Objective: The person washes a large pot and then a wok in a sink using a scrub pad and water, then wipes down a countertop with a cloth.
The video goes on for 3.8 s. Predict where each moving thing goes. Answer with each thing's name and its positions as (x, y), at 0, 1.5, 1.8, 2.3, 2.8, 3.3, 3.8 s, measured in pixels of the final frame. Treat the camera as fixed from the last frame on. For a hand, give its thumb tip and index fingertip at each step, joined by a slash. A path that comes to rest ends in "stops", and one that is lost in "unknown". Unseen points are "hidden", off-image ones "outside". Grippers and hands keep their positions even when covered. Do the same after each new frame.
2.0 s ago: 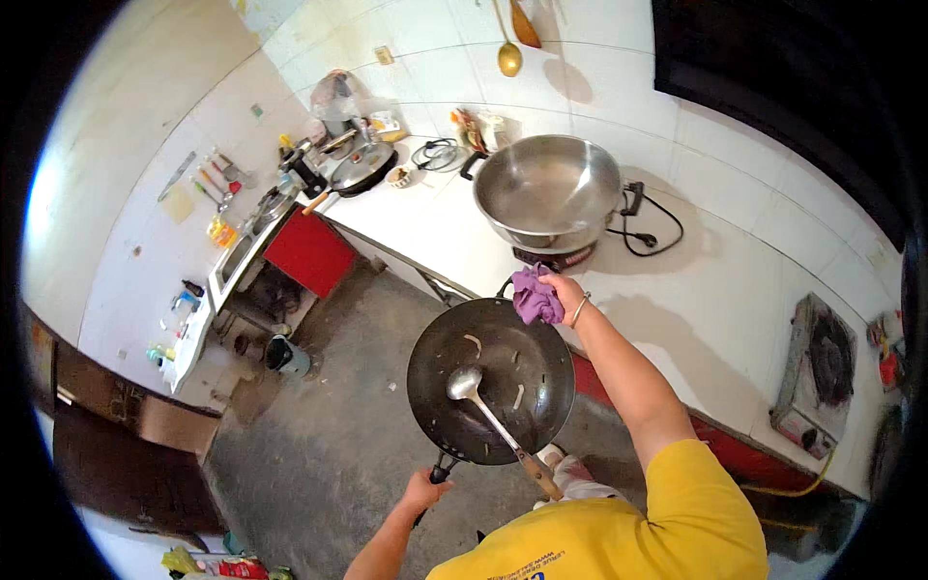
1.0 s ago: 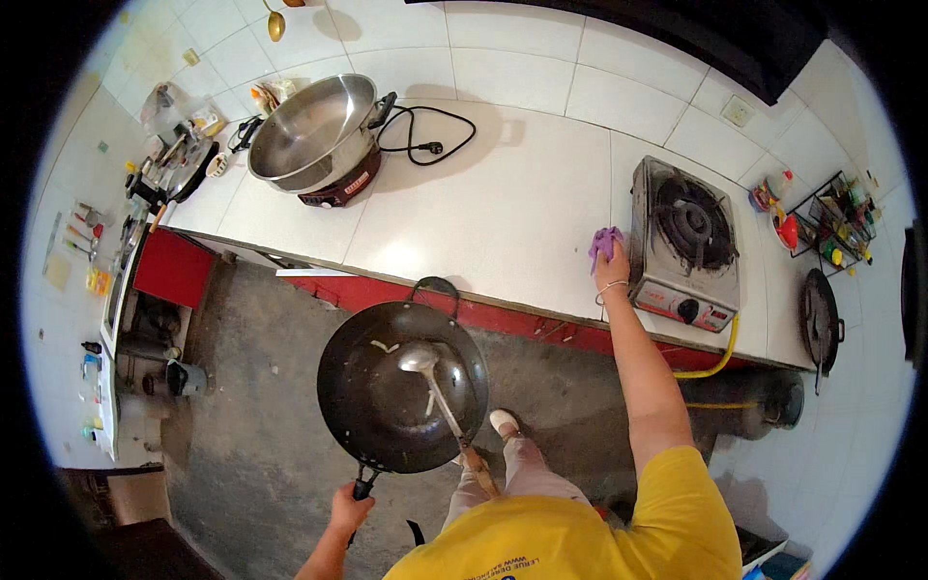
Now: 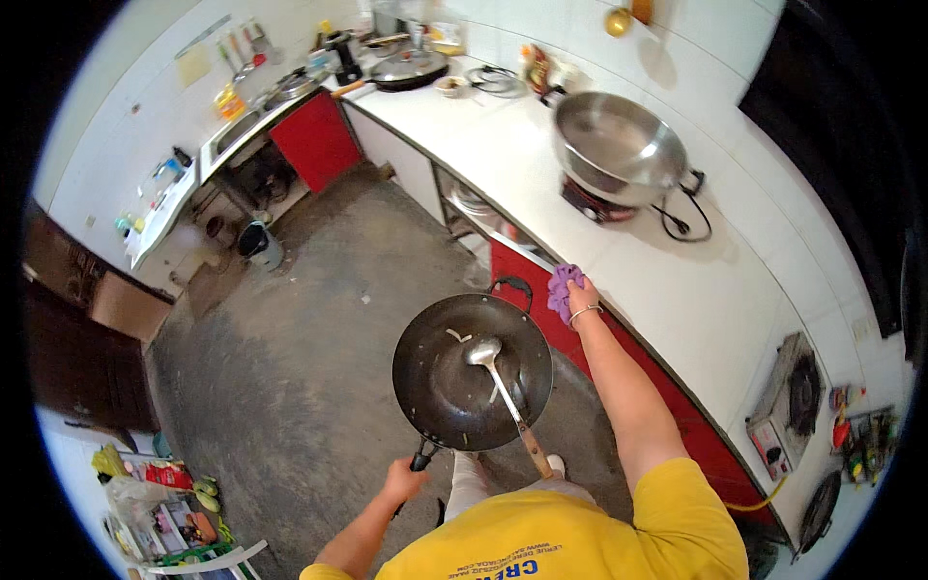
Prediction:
black wok: (473, 373) (237, 189) (239, 152) (235, 140) (248, 144) (250, 144) (245, 138)
metal ladle with wooden handle: (512, 407) (223, 184) (225, 144) (227, 129) (236, 136) stops
purple cloth: (563, 290) (285, 152) (289, 125) (279, 120) (293, 126) (299, 126) (293, 108)
left hand: (424, 475)/(420, 473) (191, 222)/(188, 221) (194, 177)/(191, 175) (196, 156)/(195, 153) (208, 160)/(209, 157) (211, 162)/(212, 160) (217, 153)/(215, 149)
right hand: (565, 279)/(566, 273) (267, 134)/(269, 137) (274, 107)/(274, 110) (266, 104)/(267, 106) (279, 112)/(279, 113) (281, 112)/(285, 113) (274, 100)/(278, 98)

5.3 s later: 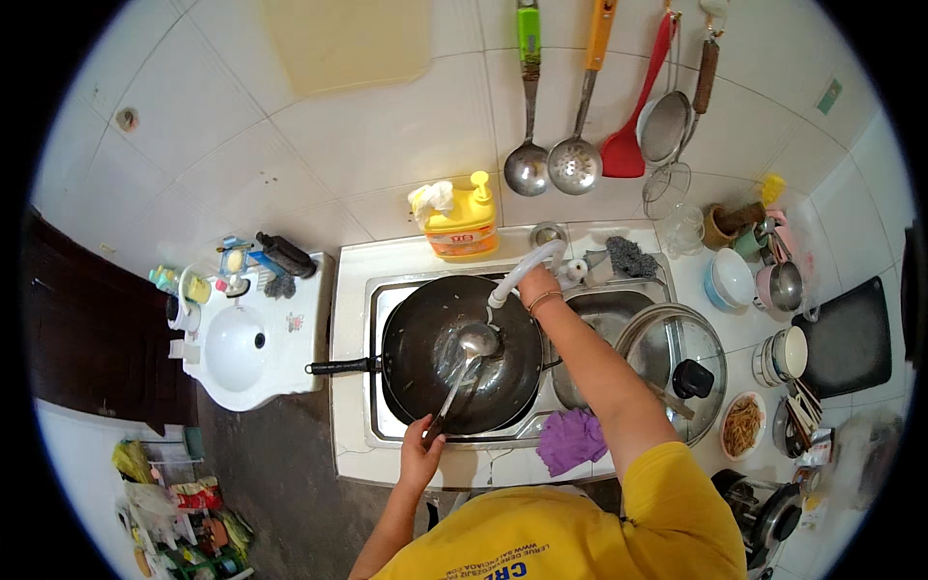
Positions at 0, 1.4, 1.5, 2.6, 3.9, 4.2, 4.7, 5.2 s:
gray steel wool scrub pad: (629, 257) (629, 257) (629, 257) (624, 298) (488, 328) (498, 333) (475, 341) (484, 346)
left hand: (442, 439)/(430, 419) (348, 365)/(352, 359) (348, 365)/(352, 359) (442, 439)/(429, 422) (450, 432)/(463, 432) (440, 431)/(456, 433) (446, 438)/(461, 439) (435, 448)/(447, 448)
right hand: (520, 280)/(524, 268) (562, 335)/(561, 326) (562, 336)/(561, 327) (635, 305)/(627, 295) (490, 338)/(492, 317) (501, 342)/(496, 321) (479, 354)/(473, 333) (496, 354)/(492, 335)

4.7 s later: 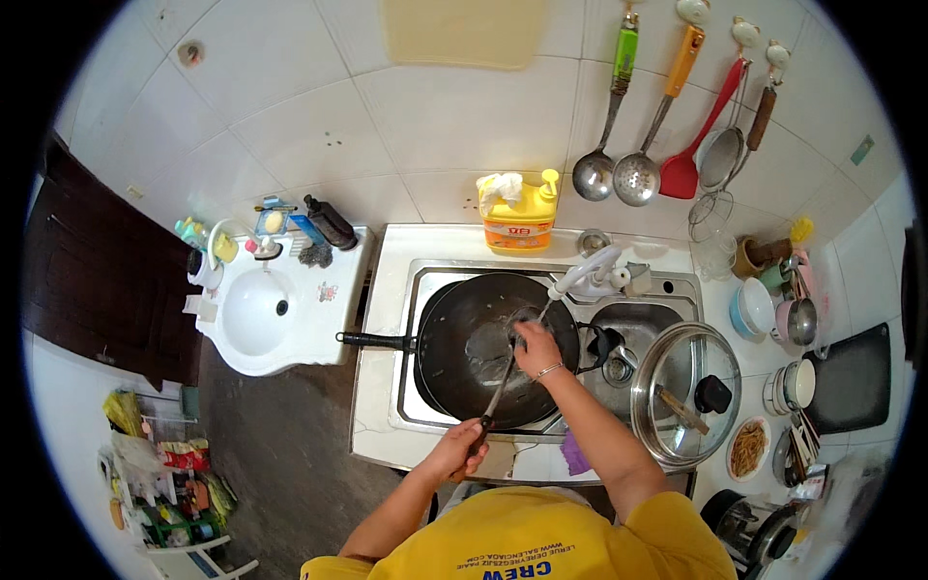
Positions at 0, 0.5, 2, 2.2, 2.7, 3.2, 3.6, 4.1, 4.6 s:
gray steel wool scrub pad: (518, 332) (523, 339) (533, 340) (541, 347) (544, 347) (537, 336) (511, 360) (505, 365) (514, 360)
left hand: (478, 425)/(492, 427) (464, 433)/(476, 435) (476, 419)/(491, 423) (466, 429)/(481, 433) (461, 416)/(479, 420) (472, 434)/(487, 438) (463, 425)/(479, 427) (466, 420)/(485, 422) (468, 416)/(463, 397)
right hand: (517, 346)/(514, 325) (534, 348)/(532, 330) (534, 357)/(534, 332) (541, 362)/(540, 341) (539, 359)/(541, 338) (538, 350)/(540, 327) (517, 374)/(508, 351) (514, 376)/(504, 355) (524, 376)/(511, 358)

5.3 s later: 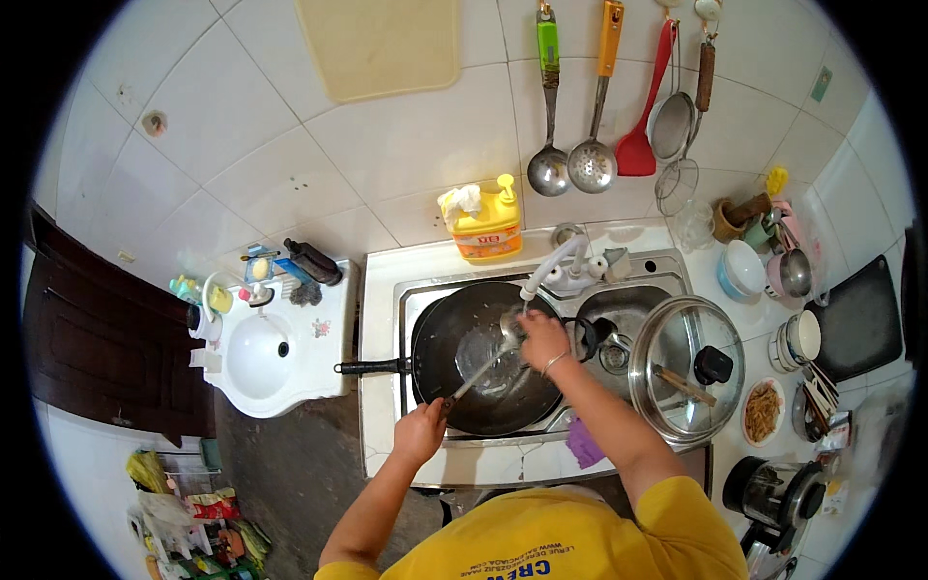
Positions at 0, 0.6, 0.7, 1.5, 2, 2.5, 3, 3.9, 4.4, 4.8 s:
metal ladle with wooden handle: (474, 377) (476, 384) (481, 385) (481, 386) (477, 382) (477, 384) (476, 392) (467, 393) (466, 395) (488, 399)
gray steel wool scrub pad: (519, 328) (506, 331) (533, 325) (511, 335) (504, 356) (515, 338) (506, 348) (516, 341) (541, 335) (514, 334)
left hand: (444, 421)/(440, 400) (446, 422)/(443, 402) (450, 430)/(446, 410) (471, 430)/(470, 421) (456, 426)/(450, 406) (454, 425)/(449, 406) (443, 433)/(442, 412) (450, 445)/(442, 427) (455, 449)/(452, 433) (465, 438)/(485, 443)
right hand: (529, 342)/(519, 320) (518, 345)/(506, 329) (539, 331)/(531, 313) (525, 356)/(510, 335) (519, 371)/(502, 354) (526, 357)/(516, 348) (520, 361)/(504, 347) (529, 351)/(518, 328) (541, 345)/(541, 325) (510, 346)/(515, 324)

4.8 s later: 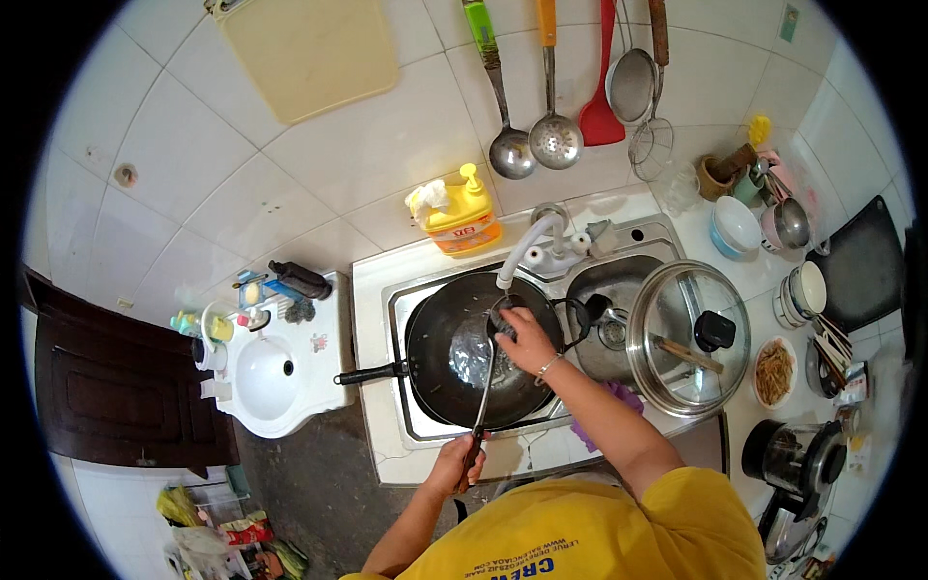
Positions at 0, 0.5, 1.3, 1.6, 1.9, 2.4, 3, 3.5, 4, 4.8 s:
metal ladle with wooden handle: (484, 393) (498, 394) (479, 395) (479, 392) (490, 382) (486, 369) (487, 373) (487, 370) (479, 367) (476, 382)
gray steel wool scrub pad: (503, 323) (512, 325) (521, 321) (534, 318) (543, 313) (543, 260) (527, 280) (513, 298) (510, 296) (518, 304)
left hand: (466, 434)/(487, 437) (476, 429)/(501, 436) (467, 428)/(490, 432) (471, 431)/(489, 433) (487, 432)/(475, 413) (479, 424)/(468, 406) (478, 428)/(467, 408) (479, 423)/(468, 404) (466, 418)/(456, 397) (472, 423)/(479, 416)
right hand: (500, 337)/(503, 313) (513, 333)/(508, 316) (517, 334)/(523, 313) (528, 329)/(538, 303) (545, 326)/(549, 299) (535, 263)/(553, 245) (531, 263)/(543, 251) (515, 304)/(516, 291) (510, 305)/(505, 296) (521, 311)/(524, 300)

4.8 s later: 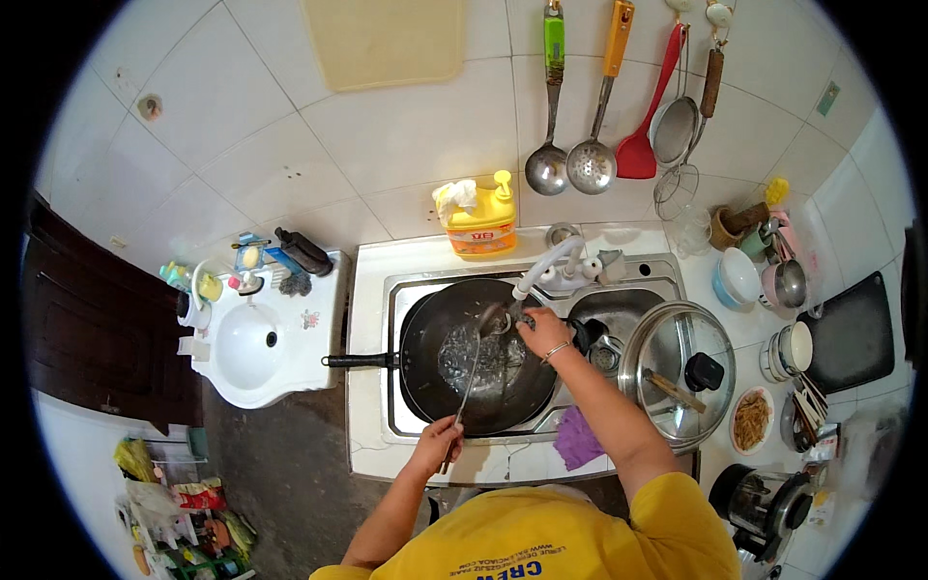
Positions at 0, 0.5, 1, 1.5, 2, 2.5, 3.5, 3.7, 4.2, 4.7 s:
metal ladle with wooden handle: (468, 386) (490, 388) (490, 389) (483, 393) (458, 390) (450, 392) (366, 299) (382, 286) (402, 288) (390, 293)
gray steel wool scrub pad: (522, 316) (516, 338) (521, 336) (505, 334) (530, 357) (521, 359) (513, 345) (523, 372) (530, 383) (457, 367)
left hand: (458, 425)/(466, 420) (466, 421)/(490, 426) (465, 422)/(491, 427) (463, 425)/(482, 431) (447, 434)/(445, 427) (438, 435)/(444, 435) (352, 341)/(347, 331) (361, 321)/(359, 310) (372, 321)/(371, 306) (362, 369)/(352, 357)
right hand: (525, 323)/(528, 313) (520, 321)/(524, 315) (545, 279)/(552, 266) (517, 360)/(508, 338) (529, 361)/(536, 343) (528, 356)/(529, 342) (508, 361)/(522, 340) (519, 376)/(533, 357) (524, 384)/(536, 368) (456, 372)/(465, 354)

